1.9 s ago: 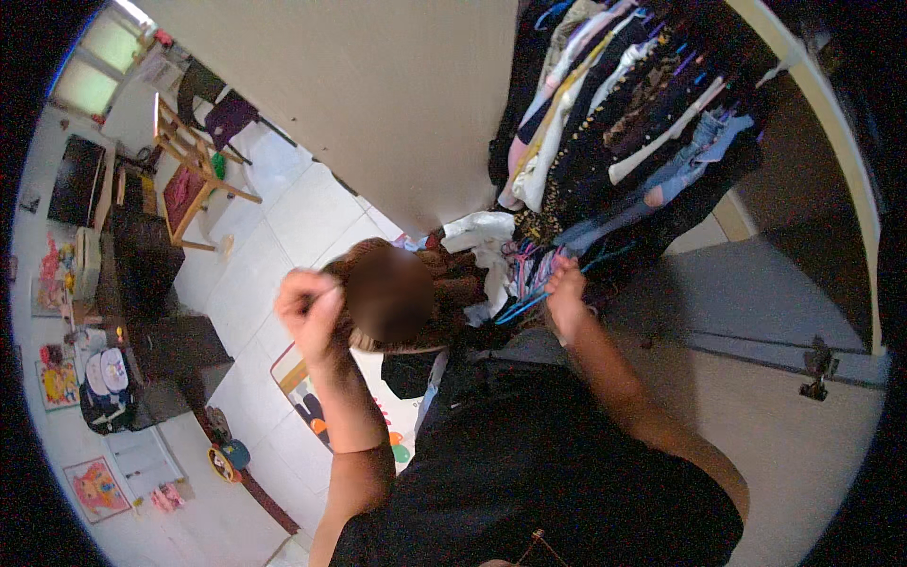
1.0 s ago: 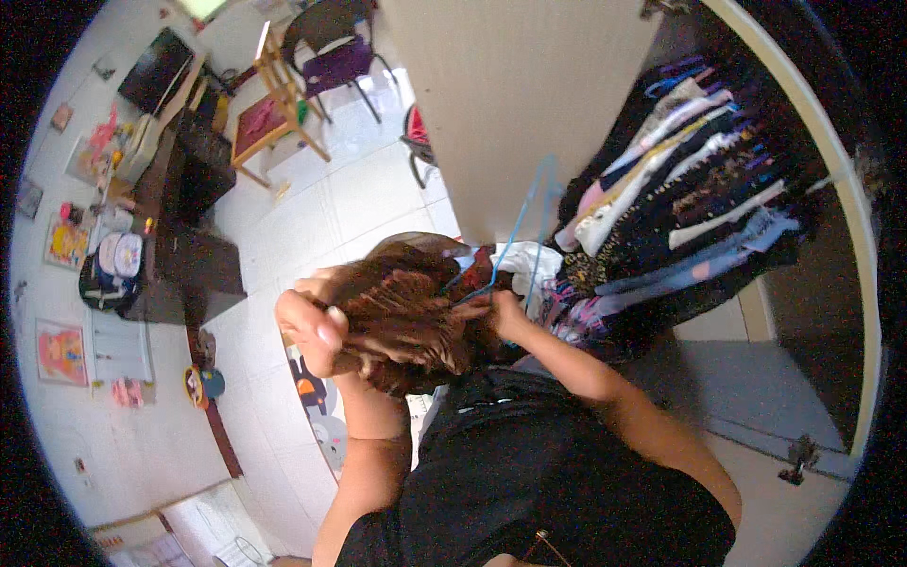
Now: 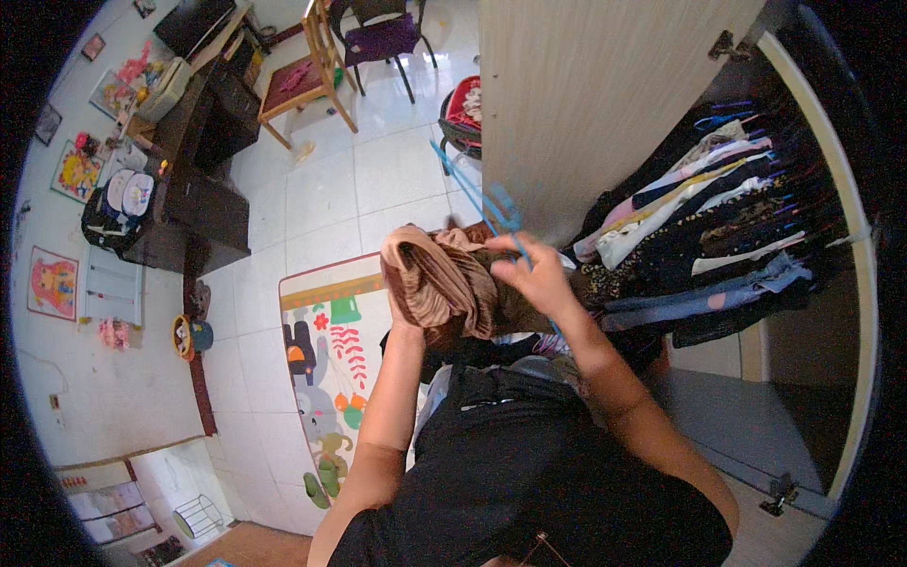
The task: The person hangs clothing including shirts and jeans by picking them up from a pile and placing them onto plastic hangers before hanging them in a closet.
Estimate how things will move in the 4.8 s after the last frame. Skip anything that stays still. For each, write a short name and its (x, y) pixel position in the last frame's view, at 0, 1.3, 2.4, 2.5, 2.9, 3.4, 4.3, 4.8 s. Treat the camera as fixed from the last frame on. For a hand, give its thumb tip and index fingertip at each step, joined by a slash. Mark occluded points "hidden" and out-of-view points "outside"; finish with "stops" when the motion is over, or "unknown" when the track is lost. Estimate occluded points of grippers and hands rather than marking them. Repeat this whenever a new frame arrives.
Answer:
brown pleated pants: (451, 286) (462, 273) (446, 274) (451, 273) (459, 264) (475, 226) (501, 292) (643, 369)
blue plastic hanger: (496, 220) (507, 230) (534, 244) (549, 251) (520, 274) (532, 227) (553, 278) (765, 382)
left hand: (397, 253)/(422, 236) (421, 257)/(444, 243) (430, 217)/(410, 225) (422, 210)/(404, 219) (469, 213)/(453, 214) (471, 307)/(466, 292) (442, 237)/(422, 185) (569, 378)/(577, 350)
right hand: (495, 268)/(497, 248) (486, 235)/(484, 231) (562, 282)/(563, 283) (571, 287)/(560, 276) (527, 280)/(516, 275) (541, 198)/(524, 196) (556, 279)/(550, 271) (791, 430)/(791, 345)

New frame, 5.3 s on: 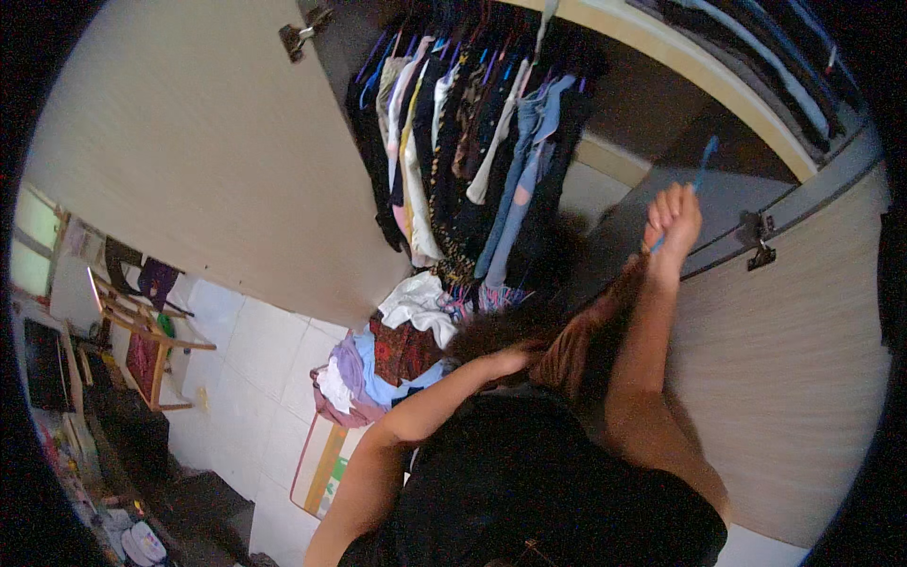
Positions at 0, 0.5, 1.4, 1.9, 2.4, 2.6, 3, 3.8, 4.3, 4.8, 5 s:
brown pleated pants: (574, 347) (591, 197) hidden hidden hidden hidden hidden hidden hidden hidden hidden
blue plastic hanger: (683, 206) (621, 101) hidden hidden hidden hidden hidden hidden hidden hidden hidden
white elastic-waist pants: (418, 305) (418, 305) (418, 305) (418, 305) (418, 305) (417, 306) (414, 298) (406, 318) (286, 369) (272, 403) (288, 414)
purple plastic hanger: hidden hidden hidden hidden hidden hidden hidden (541, 328) (430, 342) (313, 355) (318, 384)
left hand: (545, 360)/(548, 345) (527, 303)/(528, 295) (487, 318)/(488, 318) (451, 373)/(453, 370) (408, 327)/(404, 329) (410, 317)/(406, 321) (407, 328)/(405, 328) (404, 366)/(384, 364) (241, 451)/(237, 417) (245, 413)/(253, 388) (251, 434)/(261, 397)
right hand: (692, 185)/(682, 196) (631, 57)/(622, 51) (522, 244)/(528, 226) (528, 347)/(532, 338) (516, 332)/(521, 327) (518, 335)/(523, 331) (548, 310)/(551, 310) (532, 349)/(528, 354) (485, 353)/(480, 351) (421, 353)/(399, 345) (414, 371)/(392, 366)

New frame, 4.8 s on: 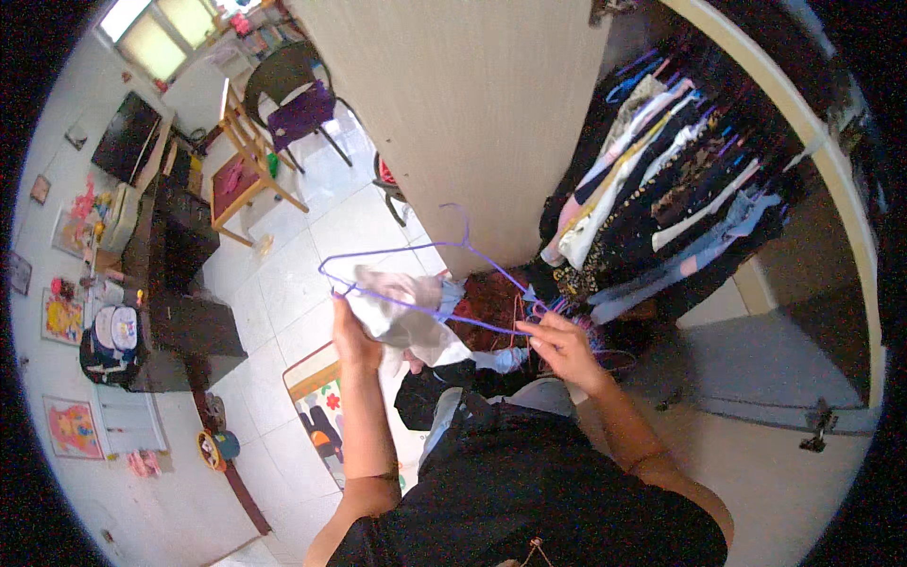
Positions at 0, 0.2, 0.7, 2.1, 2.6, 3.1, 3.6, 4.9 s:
white elastic-waist pants: (404, 312) (416, 325) (429, 356) (431, 348) (423, 351) (414, 344) (381, 271) (469, 330)
purple plastic hanger: (439, 283) (424, 311) (426, 336) (397, 285) (475, 277) (456, 324) (442, 316) (522, 302)
left hand: (332, 293)/(353, 275) (322, 314)/(353, 286) (341, 318)/(380, 315) (444, 344)/(405, 320) (379, 318)/(388, 312) (398, 305)/(384, 300) (379, 356)/(364, 343) (385, 300)/(355, 275)
right hand: (535, 344)/(524, 325) (517, 354)/(503, 339) (517, 316)/(516, 286) (418, 321)/(403, 305) (485, 292)/(480, 269) (458, 319)/(451, 308) (450, 286)/(428, 269) (522, 321)/(500, 303)

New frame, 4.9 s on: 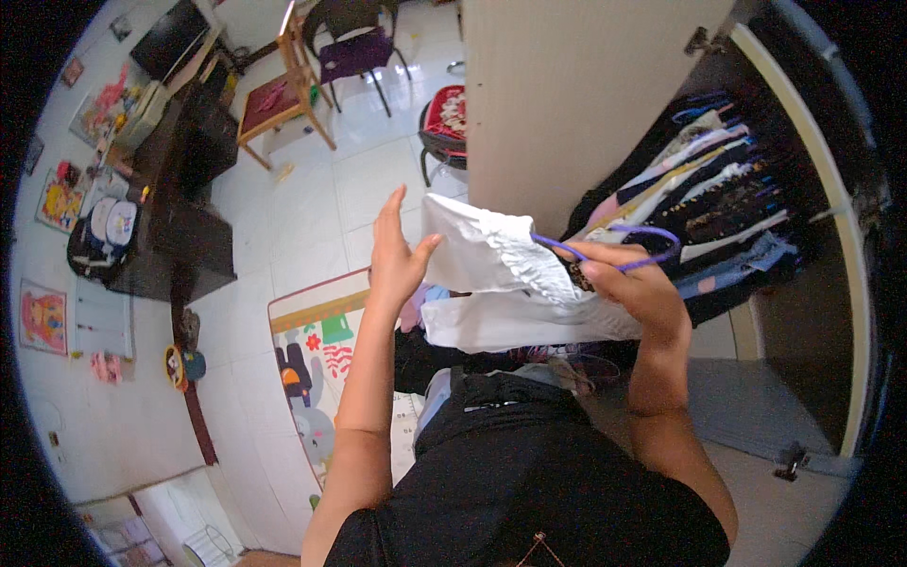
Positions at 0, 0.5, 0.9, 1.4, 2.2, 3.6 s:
white elastic-waist pants: (517, 276) (658, 360) (644, 399) (703, 332) (756, 309) hidden
purple plastic hanger: (588, 255) (785, 364) (777, 381) (786, 295) hidden hidden
pink plastic hanger: hidden hidden (580, 299) (580, 299) (580, 299) (529, 281)
left hand: (432, 232)/(410, 199) (584, 362)/(588, 353) (604, 390)/(609, 385) (632, 338)/(631, 333) (519, 320)/(517, 323) (469, 297)/(468, 297)
right hand: (587, 271)/(564, 253) (812, 415)/(792, 323) (795, 384)/(787, 378) (820, 269)/(817, 267) (685, 331)/(693, 324) (495, 341)/(500, 338)

